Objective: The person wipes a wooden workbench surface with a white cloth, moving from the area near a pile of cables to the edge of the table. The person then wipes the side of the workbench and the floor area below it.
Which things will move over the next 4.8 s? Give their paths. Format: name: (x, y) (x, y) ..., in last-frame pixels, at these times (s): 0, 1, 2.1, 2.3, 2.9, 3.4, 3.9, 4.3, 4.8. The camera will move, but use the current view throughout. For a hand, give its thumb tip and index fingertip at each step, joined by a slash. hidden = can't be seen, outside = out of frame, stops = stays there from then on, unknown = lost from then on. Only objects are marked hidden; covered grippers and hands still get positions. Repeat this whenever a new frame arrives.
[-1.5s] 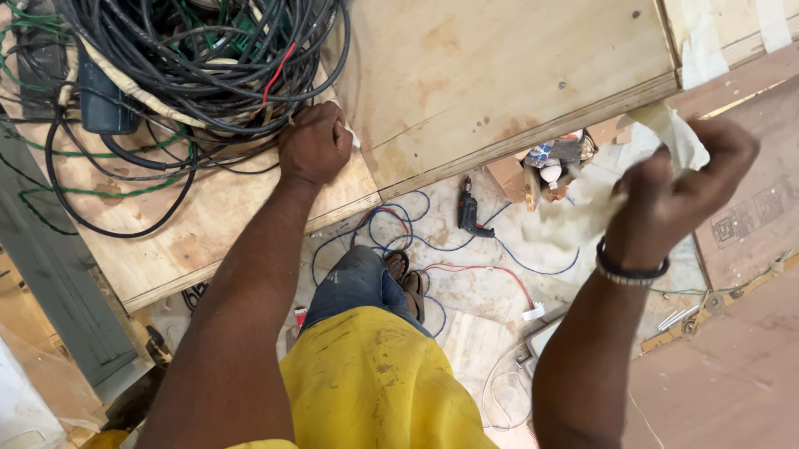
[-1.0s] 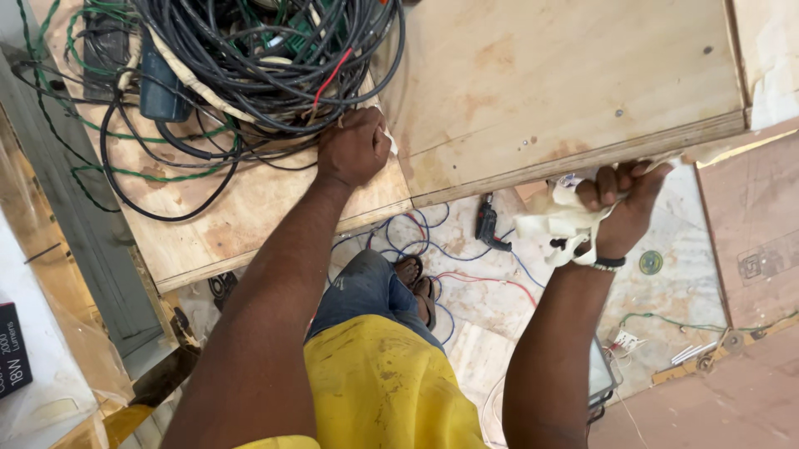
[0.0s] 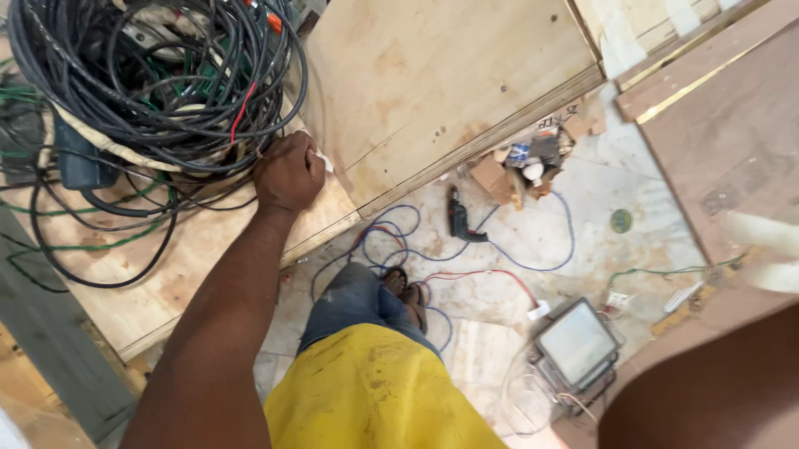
crumpled bunch of white masking tape: (764, 249) (544, 127) (629, 173) (602, 212) (658, 154) (621, 125) (602, 134) (608, 195) (466, 247)
small scrap of white masking tape: (325, 161) (291, 157) (327, 161) (331, 164) (318, 163) (332, 159) (327, 159) stops
left hand: (313, 150)/(311, 148) (280, 147)/(277, 146) (316, 152)/(314, 149) (317, 155)/(315, 153) (306, 152)/(302, 150) (320, 149)/(316, 150) (313, 147)/(309, 147) stops
right hand: (786, 147)/outside (579, 33)/(601, 40) (687, 71)/(699, 70) (694, 163)/(688, 150) (705, 93)/(713, 84) outside/(641, 21) (619, 10)/(624, 26) (709, 139)/(693, 133) (493, 226)/(491, 228)

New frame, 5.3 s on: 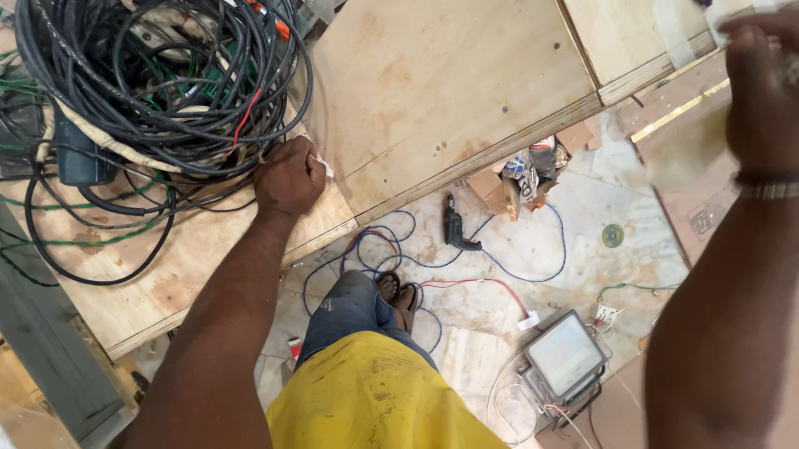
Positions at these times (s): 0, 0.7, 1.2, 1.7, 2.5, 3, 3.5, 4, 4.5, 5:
crumpled bunch of white masking tape: (687, 152) (681, 110) (762, 121) (730, 170) (703, 168) (698, 160) (621, 242) outside outside (774, 30)
small scrap of white masking tape: (326, 168) hidden hidden hidden outside outside outside outside hidden hidden
left hand: (312, 156)/(309, 155) (324, 141)/(315, 138) unknown
right hand: (744, 48)/(730, 51) outside/(696, 21) outside outside outside/(789, 75) outside/(789, 75) (675, 185)/(648, 190) outside outside outside

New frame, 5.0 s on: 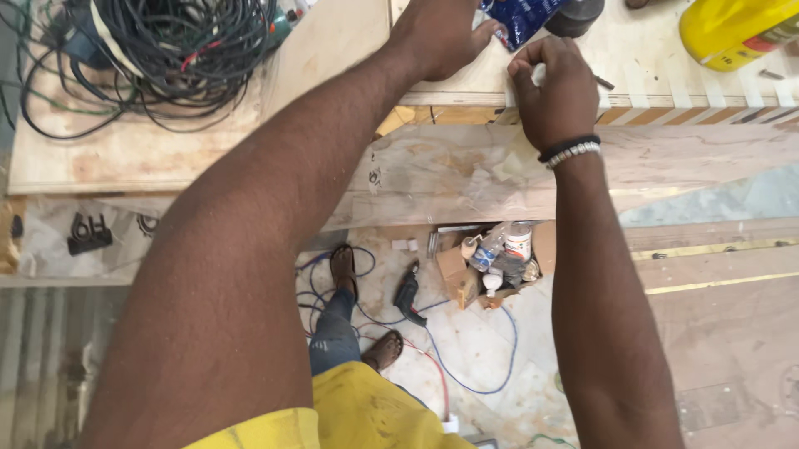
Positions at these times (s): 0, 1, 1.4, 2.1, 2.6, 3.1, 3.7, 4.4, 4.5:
crumpled bunch of white masking tape: (522, 156) (502, 194) (471, 223) (471, 193) (478, 189) (507, 248) (604, 148) (550, 155) (548, 151)
small scrap of white masking tape: hidden (517, 56) (514, 40) (499, 37) (489, 35) (488, 36) (478, 34) (468, 32) (469, 32)
left hand: (495, 31)/(482, 6) (506, 133)/(523, 45) (507, 120)/(517, 34) (502, 105)/(489, 36) (506, 82)/(496, 25) (504, 77)/(493, 27) (495, 69)/(481, 27) (487, 65)/(473, 27) (486, 65)/(473, 28)
right hand: (518, 66)/(529, 69) (587, 139)/(573, 137) (551, 179)/(538, 180) (522, 149)/(516, 152) (517, 155)/(507, 156) (551, 239)/(544, 237) (612, 70)/(627, 65) (545, 76)/(556, 64) (545, 72)/(555, 68)

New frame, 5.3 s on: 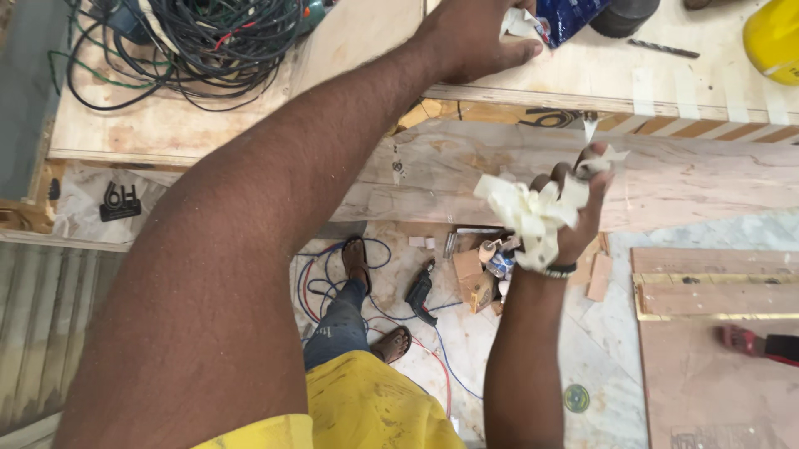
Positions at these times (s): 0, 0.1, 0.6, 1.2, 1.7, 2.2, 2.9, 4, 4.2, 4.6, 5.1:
crumpled bunch of white masking tape: (534, 212) (522, 232) (498, 255) (625, 159) (626, 162) (583, 201) (523, 237) (663, 178) (671, 191) (569, 238) (574, 267)
small scrap of white masking tape: (518, 24) (520, 32) (517, 43) (519, 32) (521, 36) (514, 40) (510, 43) (537, 48) (536, 52) (532, 49) (519, 42)
left hand: (535, 54)/(524, 19) (534, 59)/(523, 28) (531, 65)/(521, 33) (536, 57)/(523, 28) (536, 60)/(523, 32) (526, 62)/(514, 37) (526, 62)/(514, 41) (551, 67)/(541, 43) (548, 70)/(540, 44) (543, 72)/(535, 46) (535, 64)/(524, 32)
right hand: (609, 179)/(595, 154) (598, 197)/(584, 172) (552, 225)/(546, 224) (651, 72)/(655, 68) (637, 89)/(653, 83) (664, 160)/(654, 148) (575, 232)/(568, 226) (714, 97)/(718, 101) (776, 132)/(753, 137) (628, 214)/(619, 214) (631, 251)/(616, 254)

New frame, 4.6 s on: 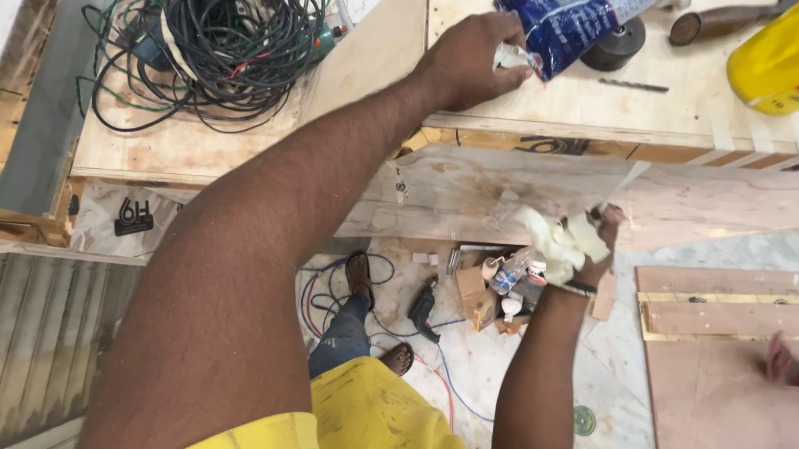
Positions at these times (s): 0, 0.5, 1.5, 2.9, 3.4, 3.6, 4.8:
crumpled bunch of white masking tape: (559, 243) (568, 273) (690, 182) (585, 212) (563, 280) (706, 240) (666, 176)
small scrap of white masking tape: (513, 56) (501, 49) (521, 50) (487, 52) (485, 68) (483, 58) hidden
left hand: (524, 78)/(516, 53) (517, 70)/(506, 39) (533, 68)/(520, 51) (503, 67)/(491, 41) (493, 85)/(486, 49) (490, 81)/(479, 43) (492, 49)/(475, 35)
right hand: (618, 219)/(609, 219) (625, 256)/(610, 259) (734, 111)/(732, 97) (647, 195)/(638, 196) (631, 235)/(620, 235) (797, 185)/(783, 190) (674, 97)/(683, 91)

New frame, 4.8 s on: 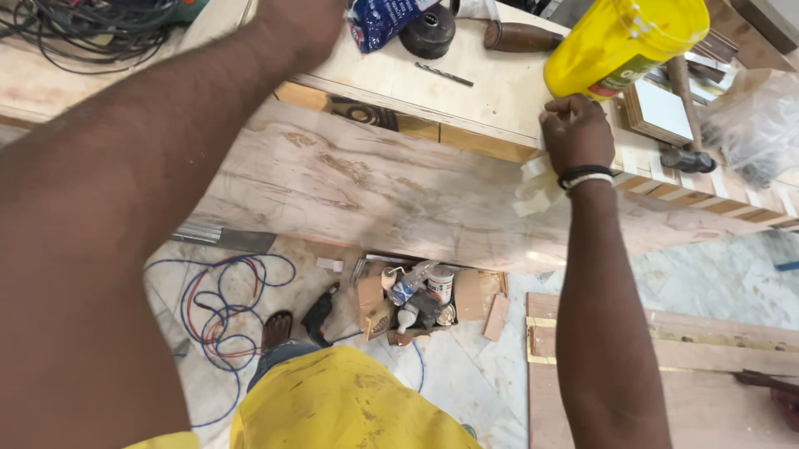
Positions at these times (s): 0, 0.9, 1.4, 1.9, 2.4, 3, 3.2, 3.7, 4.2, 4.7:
crumpled bunch of white masking tape: (537, 187) (468, 239) (469, 239) (511, 390) (612, 446) (590, 321) (558, 340) (583, 306) (723, 131) (706, 139)
left hand: (378, 26)/(365, 9) (504, 91)/(497, 74) (497, 90)/(487, 74) unknown
right hand: (550, 112)/(559, 109) (536, 221)/(529, 214) (521, 231)/(516, 228) (554, 399)/(542, 388) (653, 404)/(612, 363) (642, 396)/(573, 332) (628, 357)/(575, 300) (628, 295)/(611, 273) (767, 144)/(791, 126) (754, 136)/(740, 124)

